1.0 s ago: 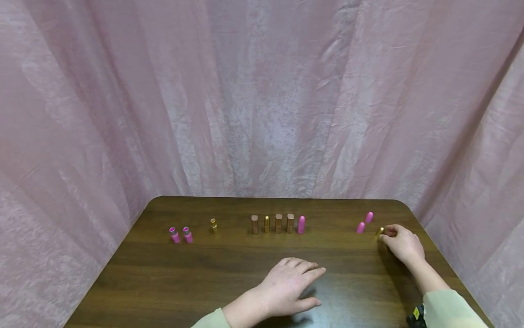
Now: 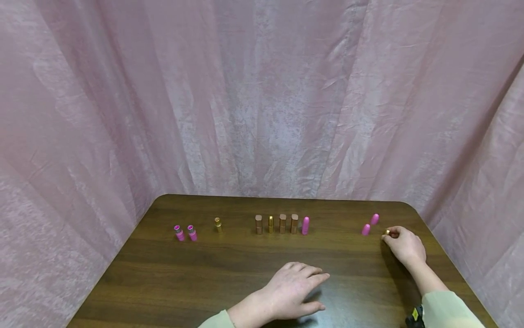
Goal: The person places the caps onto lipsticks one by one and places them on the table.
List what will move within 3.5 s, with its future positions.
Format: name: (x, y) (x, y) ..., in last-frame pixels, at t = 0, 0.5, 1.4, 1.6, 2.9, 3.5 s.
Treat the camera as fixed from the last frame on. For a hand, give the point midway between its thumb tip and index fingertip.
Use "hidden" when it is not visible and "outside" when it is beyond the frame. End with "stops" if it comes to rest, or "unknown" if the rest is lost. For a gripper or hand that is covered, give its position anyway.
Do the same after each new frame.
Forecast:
gold lipstick cap: (386, 233) (391, 229) (365, 243) (359, 246) stops
left hand: (324, 289) (315, 280) (261, 259) (243, 250) (216, 225) (226, 226)
right hand: (382, 233) (384, 230) (363, 242) (357, 246) stops

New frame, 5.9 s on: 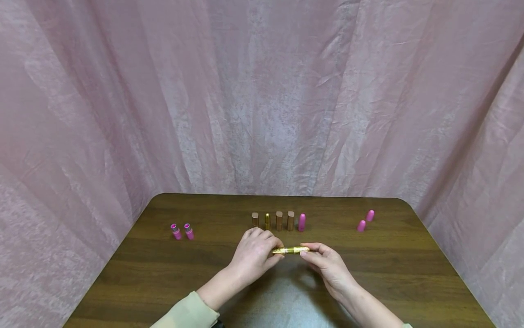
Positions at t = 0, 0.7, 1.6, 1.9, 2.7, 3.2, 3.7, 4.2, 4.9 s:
gold lipstick cap: (300, 250) (295, 251) (276, 246) (251, 233) (243, 221) stops
gold lipstick tube: (282, 251) (282, 252) (267, 249) (248, 239) (244, 227) stops
left hand: (279, 252) (282, 253) (265, 249) (246, 239) (242, 227) (241, 225) (240, 219) (260, 233) (290, 261)
right hand: (297, 249) (292, 250) (287, 246) (303, 242) (325, 242) (329, 242) (358, 234) (373, 226) (369, 226)

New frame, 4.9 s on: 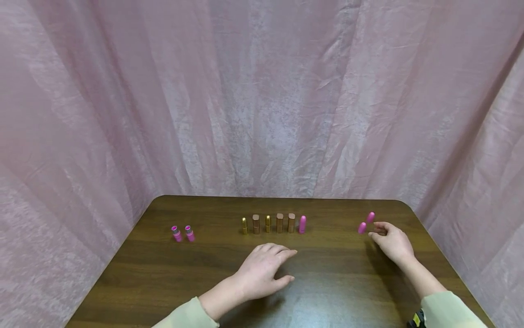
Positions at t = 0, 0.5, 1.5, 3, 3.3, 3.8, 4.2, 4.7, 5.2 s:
pink lipstick cap: (362, 228) (362, 228) (362, 225) (351, 237) (349, 238) (346, 242) stops
pink lipstick tube: (190, 234) (190, 234) (190, 234) (190, 234) (190, 234) (190, 233) (190, 233) (200, 230) (206, 230)
left hand: (291, 262) (301, 275) (294, 272) (205, 226) (190, 228) (186, 234) (193, 237) (200, 235) (205, 234)
right hand: (369, 228) (361, 228) (358, 226) (345, 235) (342, 238) (340, 240) stops

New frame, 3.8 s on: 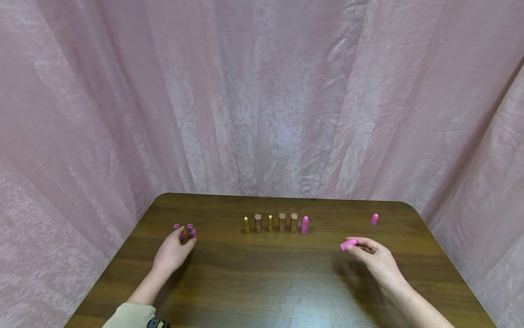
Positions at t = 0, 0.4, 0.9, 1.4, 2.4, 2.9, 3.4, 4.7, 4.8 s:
pink lipstick cap: (349, 244) (349, 245) (349, 246) (349, 246) (346, 242) (330, 241) (315, 241) (296, 245) (295, 245)
pink lipstick tube: (192, 231) (192, 231) (202, 229) (208, 229) (244, 239) (263, 239) (279, 241) (283, 245) (282, 244)
left hand: (189, 233) (195, 235) (202, 233) (207, 233) (242, 242) (261, 241) (275, 243) (283, 246) (283, 246)
right hand: (343, 242) (344, 243) (343, 244) (344, 245) (340, 240) (327, 239) (313, 239) (298, 244) (297, 244)

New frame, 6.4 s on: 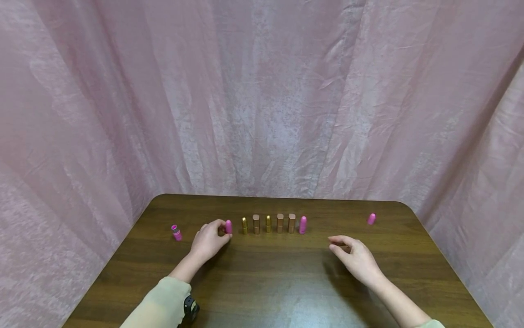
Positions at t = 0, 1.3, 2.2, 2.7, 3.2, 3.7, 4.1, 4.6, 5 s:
left hand: (229, 231) (227, 221) (240, 219) (267, 237) (295, 266) (313, 288) (313, 288) (306, 283) (295, 271)
right hand: (326, 240) (344, 242) (371, 232) (381, 228) (378, 223) (370, 218) (368, 217) (367, 217) (358, 218)

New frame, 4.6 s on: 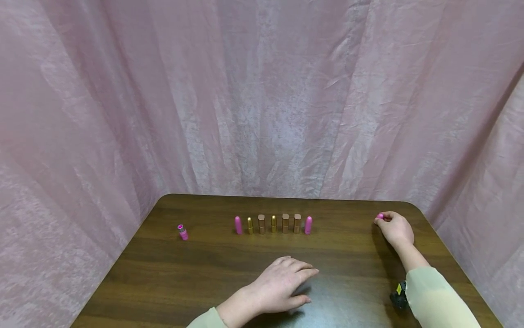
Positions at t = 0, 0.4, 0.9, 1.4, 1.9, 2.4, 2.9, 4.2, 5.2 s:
pink lipstick cap: (380, 216) (370, 221) (359, 233) (353, 245) (356, 247) (356, 248) (356, 250) (356, 249) (328, 240)
pink lipstick tube: (183, 232) (183, 232) (183, 232) (183, 232) (183, 232) (183, 232) (182, 231) (211, 238) (269, 240)
left hand: (311, 283) (301, 272) (284, 262) (264, 252) (193, 221) (178, 229) (183, 234) (212, 240) (268, 242)
right hand: (373, 217) (364, 219) (353, 230) (349, 242) (352, 244) (352, 245) (353, 246) (351, 246) (324, 237)

